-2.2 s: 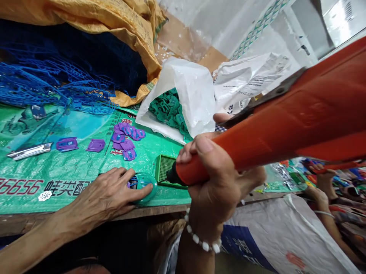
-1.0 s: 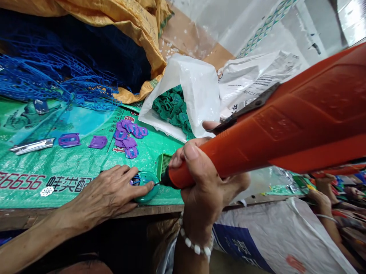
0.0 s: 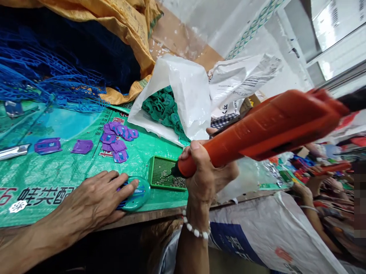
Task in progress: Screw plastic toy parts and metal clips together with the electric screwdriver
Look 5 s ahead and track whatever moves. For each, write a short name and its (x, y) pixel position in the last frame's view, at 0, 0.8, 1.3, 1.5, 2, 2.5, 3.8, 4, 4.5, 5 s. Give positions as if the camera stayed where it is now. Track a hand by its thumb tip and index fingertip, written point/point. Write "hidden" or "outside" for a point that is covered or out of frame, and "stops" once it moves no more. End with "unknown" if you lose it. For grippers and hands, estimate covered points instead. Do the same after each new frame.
red electric screwdriver: (260, 131) (247, 137) (250, 134) (249, 137) (248, 137) (242, 142) (215, 120) (211, 123) (225, 130) (259, 145)
teal, blue and purple toy car: (125, 193) (124, 195) (124, 195) (125, 195) (125, 195) (131, 194) (133, 196) (132, 196) (130, 195) (128, 196)
left hand: (115, 198)/(135, 185) (114, 199)/(134, 185) (115, 201)/(135, 186) (115, 199)/(135, 185) (118, 199)/(135, 184) (122, 200)/(136, 180) (128, 206)/(140, 175) (129, 206)/(140, 177) (119, 194)/(139, 178) (117, 196)/(136, 179)
right hand: (194, 139)/(211, 129) (193, 142)/(208, 132) (195, 140)/(208, 133) (194, 141)/(208, 134) (196, 142)/(209, 135) (201, 134)/(209, 139) (161, 128)/(178, 114) (159, 131)/(174, 116) (154, 143)/(173, 125) (198, 148)/(205, 145)

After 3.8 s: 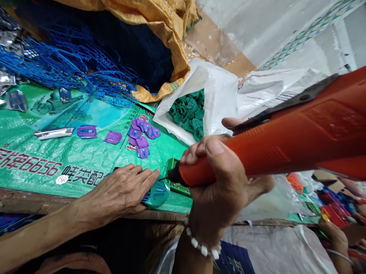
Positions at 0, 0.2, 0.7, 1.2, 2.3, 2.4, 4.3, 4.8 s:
red electric screwdriver: (280, 139) (277, 143) (297, 153) (308, 172) (294, 167) (296, 167) (271, 183) (264, 179)
left hand: (142, 201)/(158, 174) (143, 201)/(158, 175) (137, 188)/(157, 177) (134, 189)/(154, 176) (134, 190)/(155, 178) (133, 190)/(155, 175) (146, 203)/(156, 177) (146, 203)/(157, 177)
right hand: (209, 136)/(226, 125) (207, 138)/(224, 126) (202, 150)/(220, 135) (229, 160)/(235, 158) (223, 159)/(231, 155) (224, 157)/(235, 153) (217, 169)/(238, 161) (207, 165)/(201, 174)

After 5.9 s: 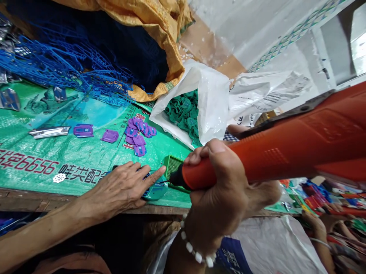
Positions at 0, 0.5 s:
right hand: (218, 143)/(226, 136) (211, 139)/(229, 129)

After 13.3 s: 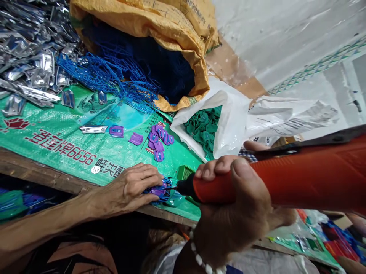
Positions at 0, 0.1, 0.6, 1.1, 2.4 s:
left hand: (159, 195)/(166, 187) (159, 195)/(165, 188) (157, 194)/(163, 191) (156, 194)/(162, 193) (147, 189)/(164, 189)
right hand: (230, 156)/(252, 139) (228, 155)/(252, 141) (227, 157)/(254, 143) (220, 156)/(242, 149) (244, 161)/(255, 162)

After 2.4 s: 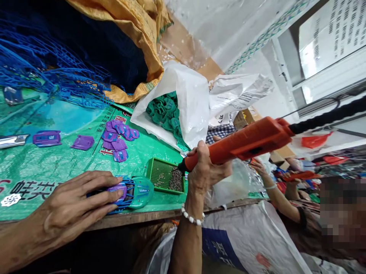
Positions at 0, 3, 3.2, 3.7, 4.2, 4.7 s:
red electric screwdriver: (237, 145) hidden (205, 121) (235, 143) (231, 141) (227, 138)
left hand: (104, 198)/(125, 192) (120, 203)/(124, 160) (119, 201)/(122, 160) (108, 200)/(126, 189) stops
right hand: (201, 139)/(214, 138) (83, 131)/(121, 103) (137, 129)/(166, 103) (200, 137)/(213, 133) unknown

